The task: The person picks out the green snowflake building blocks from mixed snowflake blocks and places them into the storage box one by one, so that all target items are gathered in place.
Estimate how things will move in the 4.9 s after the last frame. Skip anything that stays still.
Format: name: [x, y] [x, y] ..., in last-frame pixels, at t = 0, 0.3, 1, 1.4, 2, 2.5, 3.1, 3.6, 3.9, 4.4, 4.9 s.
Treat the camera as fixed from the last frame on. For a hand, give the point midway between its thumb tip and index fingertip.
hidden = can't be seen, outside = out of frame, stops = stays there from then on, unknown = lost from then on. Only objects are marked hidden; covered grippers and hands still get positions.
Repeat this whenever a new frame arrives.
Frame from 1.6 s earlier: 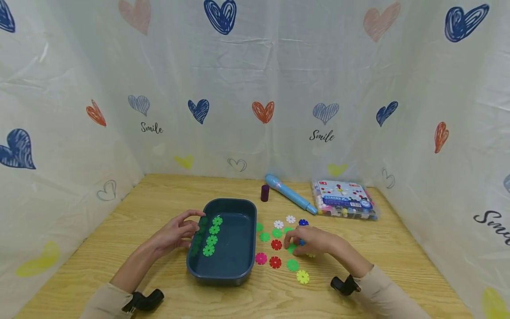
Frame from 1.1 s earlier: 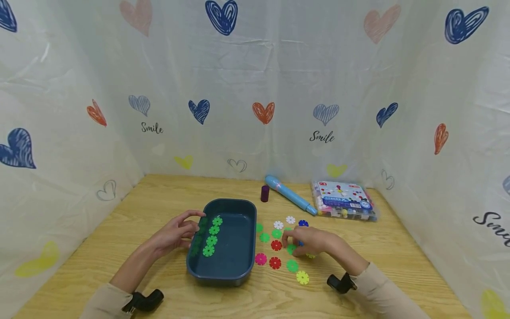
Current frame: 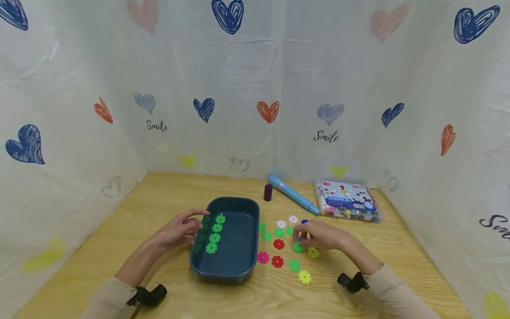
green snowflake block: [299, 247] [295, 242] [264, 227] [245, 228] [220, 240] [211, 254] [209, 261] stops
right hand: [296, 246] [291, 240] [260, 225] [241, 226] [215, 237] [205, 250] [201, 253] [230, 230] [254, 232] [286, 250] [289, 266]

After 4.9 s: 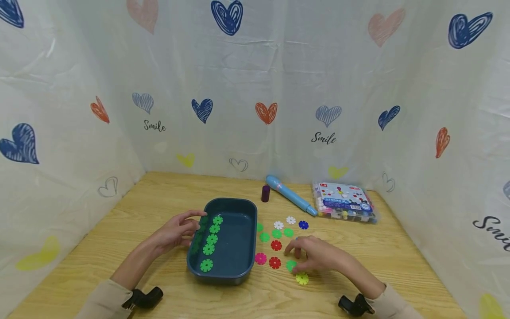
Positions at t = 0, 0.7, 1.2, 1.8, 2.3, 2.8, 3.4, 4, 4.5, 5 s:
green snowflake block: [292, 266] [293, 261] [292, 260] [290, 253] [289, 239] [279, 219] [256, 209] [237, 210] [231, 218] [232, 219]
right hand: [287, 267] [291, 265] [290, 264] [289, 254] [287, 242] [275, 222] [251, 210] [233, 208] [226, 217] [228, 215]

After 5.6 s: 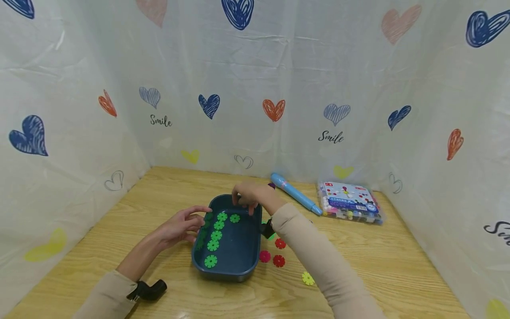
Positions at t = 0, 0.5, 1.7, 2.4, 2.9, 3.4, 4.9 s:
green snowflake block: [294, 231] [294, 231] [293, 231] [294, 231] [293, 230] [293, 230] [280, 208]
right hand: [234, 205] [265, 205] [290, 234] [292, 234] [291, 233] [290, 232] [276, 207]

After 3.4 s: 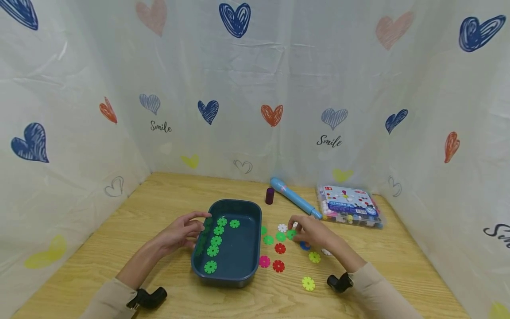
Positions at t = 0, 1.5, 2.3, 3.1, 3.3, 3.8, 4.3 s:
green snowflake block: [292, 234] [278, 212] [244, 212] [231, 230] stops
right hand: [289, 236] [275, 211] [239, 211] [227, 226] [226, 228] [237, 215] [263, 218]

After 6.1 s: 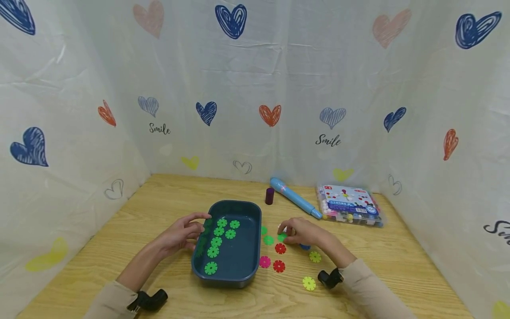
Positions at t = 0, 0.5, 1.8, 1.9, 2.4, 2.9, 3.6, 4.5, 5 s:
green snowflake block: [282, 237] [285, 239] [287, 228] [285, 226] [262, 216] [239, 222] [228, 231] [226, 243] [224, 244]
right hand: [280, 240] [283, 242] [284, 227] [281, 224] [260, 216] [236, 220] [224, 229] [223, 237] [233, 222]

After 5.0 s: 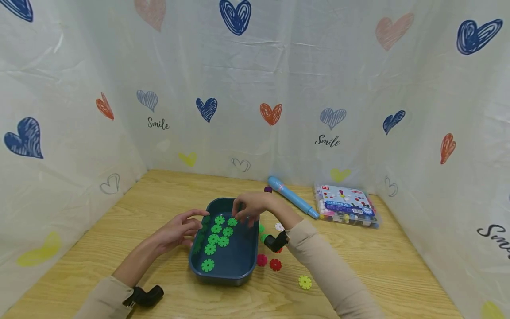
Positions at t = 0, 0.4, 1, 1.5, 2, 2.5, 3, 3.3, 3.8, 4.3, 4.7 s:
green snowflake block: [265, 238] [265, 238] [265, 238] [265, 238] [267, 239] [266, 239] [268, 237] [270, 236] [273, 228] [265, 213] [251, 213]
right hand: [232, 220] [254, 216] [272, 232] [268, 238] [264, 241] [265, 241] [267, 238] [269, 235] [272, 225] [262, 212] [247, 211]

